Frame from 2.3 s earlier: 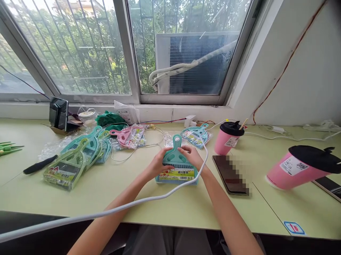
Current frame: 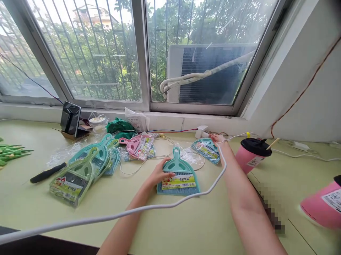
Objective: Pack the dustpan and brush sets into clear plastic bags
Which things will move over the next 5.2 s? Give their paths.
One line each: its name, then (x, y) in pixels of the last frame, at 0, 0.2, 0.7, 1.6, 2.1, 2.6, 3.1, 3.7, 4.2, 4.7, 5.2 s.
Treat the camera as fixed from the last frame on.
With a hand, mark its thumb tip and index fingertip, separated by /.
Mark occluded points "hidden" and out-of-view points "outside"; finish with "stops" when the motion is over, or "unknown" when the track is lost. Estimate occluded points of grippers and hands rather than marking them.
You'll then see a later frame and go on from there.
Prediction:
teal dustpan and brush set: (178, 176) (178, 175) (180, 179) (192, 194) (195, 194) (186, 184) (184, 185) (183, 182) (183, 179) (184, 180) (212, 155)
left hand: (175, 175)/(172, 160) (175, 175)/(172, 160) (178, 178)/(176, 162) (189, 192)/(191, 172) (192, 193)/(193, 174) (184, 183)/(182, 166) (181, 186)/(182, 168) (179, 184)/(180, 165) (180, 181)/(178, 161) (181, 181)/(176, 160) (184, 154)/(181, 152)
right hand: (210, 127)/(207, 129) (191, 149)/(190, 147) (187, 178)/(186, 165) (195, 165)/(193, 165) (197, 166)/(197, 166) (190, 185)/(187, 167) (190, 189)/(186, 171) (191, 193)/(184, 175) unknown

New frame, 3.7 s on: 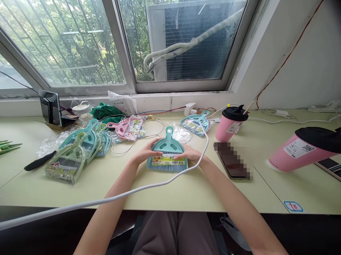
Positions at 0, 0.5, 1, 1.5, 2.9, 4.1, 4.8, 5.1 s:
teal dustpan and brush set: (168, 153) (168, 150) (168, 151) (193, 126) (184, 176) (175, 169) (177, 153) (176, 148)
clear plastic bag: (181, 135) (181, 135) (181, 135) (181, 135) (152, 158) (156, 136) (157, 127) (148, 129)
left hand: (164, 154)/(165, 139) (164, 152)/(163, 136) (164, 151)/(162, 136) (170, 131)/(168, 129) (159, 166)/(165, 159) (164, 148)/(167, 148) (167, 149)/(170, 143) (150, 138)/(145, 128)

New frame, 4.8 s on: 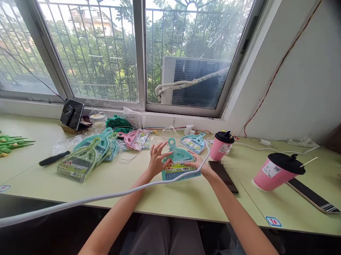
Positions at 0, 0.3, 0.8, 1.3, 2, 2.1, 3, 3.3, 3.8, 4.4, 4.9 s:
teal dustpan and brush set: (178, 163) (178, 158) (178, 155) (181, 157) (189, 164) (189, 165) (179, 166) (180, 167) (176, 171) (174, 175) (173, 180)
clear plastic bag: (166, 139) (159, 139) (165, 136) (169, 139) (168, 143) (168, 142) (165, 151) (164, 155) (166, 162) (166, 164) (166, 171)
left hand: (170, 159)/(173, 154) (159, 147)/(154, 139) (163, 150)/(170, 153) (168, 155)/(167, 148) (158, 154)/(163, 141) (149, 142)/(159, 136) (168, 141)/(182, 142) (164, 142)/(179, 142) (169, 146)/(183, 146) (166, 148)/(179, 148) (166, 146)/(179, 147)

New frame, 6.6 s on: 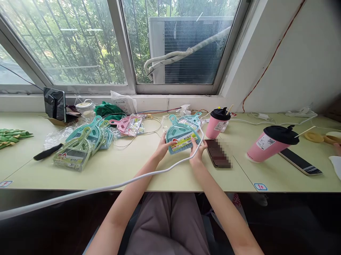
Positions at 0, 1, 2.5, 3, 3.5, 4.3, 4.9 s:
teal dustpan and brush set: (181, 137) (182, 128) (150, 146) (158, 140) (161, 140) (173, 139) (173, 140)
clear plastic bag: (178, 135) (181, 123) (149, 144) (158, 140) (161, 140) (173, 140) (173, 140)
left hand: (176, 142)/(171, 130) (164, 132)/(174, 131) unknown
right hand: (192, 138)/(202, 139) (188, 134)/(189, 132) (160, 145)/(161, 142) (167, 142)/(167, 140) (170, 140)/(170, 138) (180, 142)/(181, 136) (180, 140)/(181, 136)

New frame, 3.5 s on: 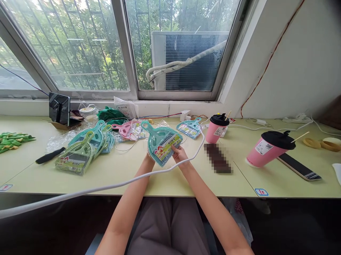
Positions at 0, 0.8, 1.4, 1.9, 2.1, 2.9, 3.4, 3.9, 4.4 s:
teal dustpan and brush set: (163, 144) (174, 144) (175, 144) (175, 143) (174, 144) (173, 147) (172, 145) (166, 138) (175, 135)
clear plastic bag: (163, 144) (174, 145) (175, 145) (175, 143) (174, 145) (173, 147) (172, 145) (167, 139) (175, 136)
left hand: (155, 136)/(166, 135) (167, 142)/(166, 138) (168, 143)/(167, 138) (161, 135)/(167, 139) (157, 135)/(163, 135) (167, 142)/(168, 142) (167, 142)/(167, 142) (162, 139)/(161, 139) unknown
right hand: (171, 145)/(172, 143) (181, 146)/(182, 141) (182, 145)/(182, 141) (182, 144)/(183, 140) (181, 145)/(183, 141) (182, 146)/(181, 142) (188, 142)/(187, 139) (181, 143)/(189, 140) (187, 141)/(189, 136)

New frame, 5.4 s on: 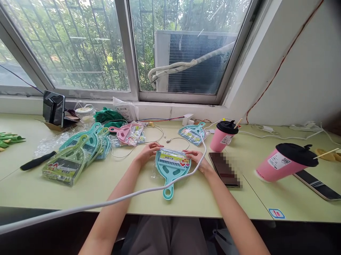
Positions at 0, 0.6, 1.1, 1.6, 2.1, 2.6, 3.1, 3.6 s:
teal dustpan and brush set: (172, 167) (175, 169) (180, 171) (178, 177) (177, 143) (166, 140) (166, 141) (166, 138)
clear plastic bag: (171, 166) (173, 168) (178, 170) (176, 177) (176, 144) (166, 141) (166, 141) (166, 139)
left hand: (161, 148)/(159, 149) (165, 151)/(161, 150) (167, 161)/(168, 152) (168, 158)/(171, 160) (166, 151)/(169, 145) (162, 144)/(172, 142) (164, 150)/(165, 145) (159, 142)/(157, 139)
right hand: (186, 156)/(186, 154) (188, 154)/(190, 154) (188, 156)/(193, 149) (186, 156)/(189, 149) (189, 156)/(193, 139) (172, 137)/(172, 130) (180, 128)/(176, 125) (169, 149)/(172, 146)

